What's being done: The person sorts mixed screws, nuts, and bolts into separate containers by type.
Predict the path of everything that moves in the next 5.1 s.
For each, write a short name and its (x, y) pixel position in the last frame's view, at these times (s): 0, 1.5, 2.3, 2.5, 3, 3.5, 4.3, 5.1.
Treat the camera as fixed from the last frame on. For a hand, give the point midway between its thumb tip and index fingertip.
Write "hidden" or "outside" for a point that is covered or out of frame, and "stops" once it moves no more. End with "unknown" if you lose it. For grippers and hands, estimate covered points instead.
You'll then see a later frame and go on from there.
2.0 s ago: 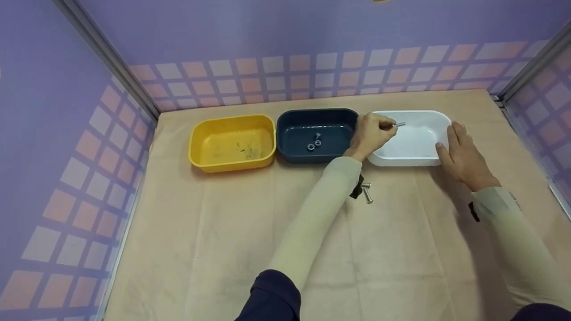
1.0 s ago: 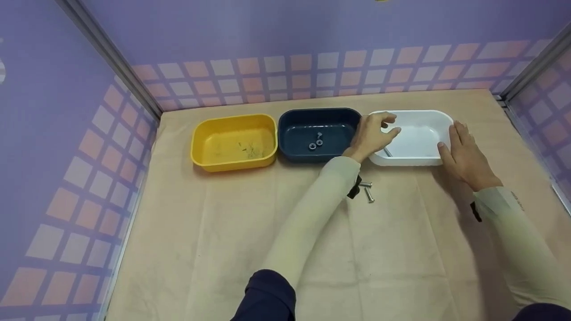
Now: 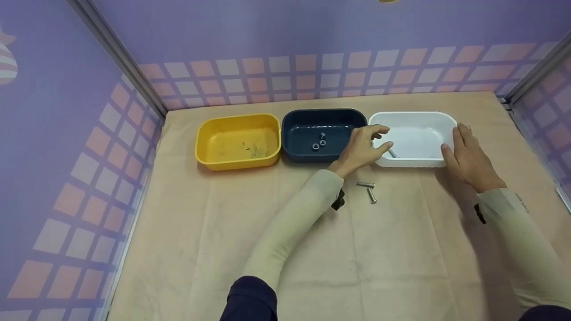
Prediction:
silver bolt: (366, 185) (366, 185) (366, 185) (367, 185) (367, 185) (367, 182) (381, 175) (397, 155)
left hand: (388, 133) (369, 168) (363, 183) (363, 182) (363, 180) (363, 179) (376, 171) (392, 152)

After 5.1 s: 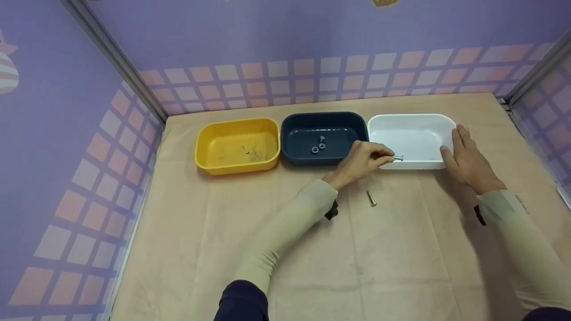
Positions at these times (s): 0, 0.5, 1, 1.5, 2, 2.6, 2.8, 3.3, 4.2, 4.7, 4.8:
silver bolt: (396, 158) (398, 149) (404, 137) (404, 129) (379, 142) stops
left hand: (391, 154) (393, 145) (400, 136) (400, 126) (392, 118) (393, 119) (393, 120) (390, 130) (392, 155) (378, 174) (376, 177)

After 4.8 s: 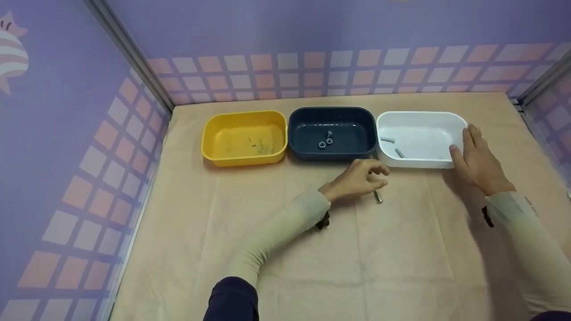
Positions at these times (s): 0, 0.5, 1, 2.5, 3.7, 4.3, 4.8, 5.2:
silver bolt: (378, 196) (378, 196) (378, 195) (381, 195) (389, 180) (402, 168) (409, 160) (412, 151)
left hand: (383, 175) (379, 185) (375, 190) (375, 192) (383, 177) (396, 164) (402, 157) (406, 149)

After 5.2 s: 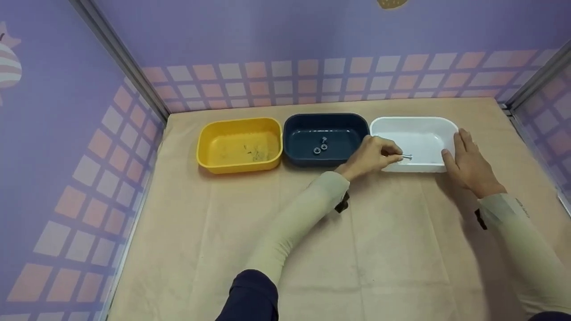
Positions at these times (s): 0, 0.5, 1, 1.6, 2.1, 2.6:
silver bolt: (405, 156) (408, 142) (405, 130) (401, 133) (405, 141) (405, 141)
left hand: (399, 154) (403, 138) (400, 127) (400, 125) (398, 124) (396, 129)

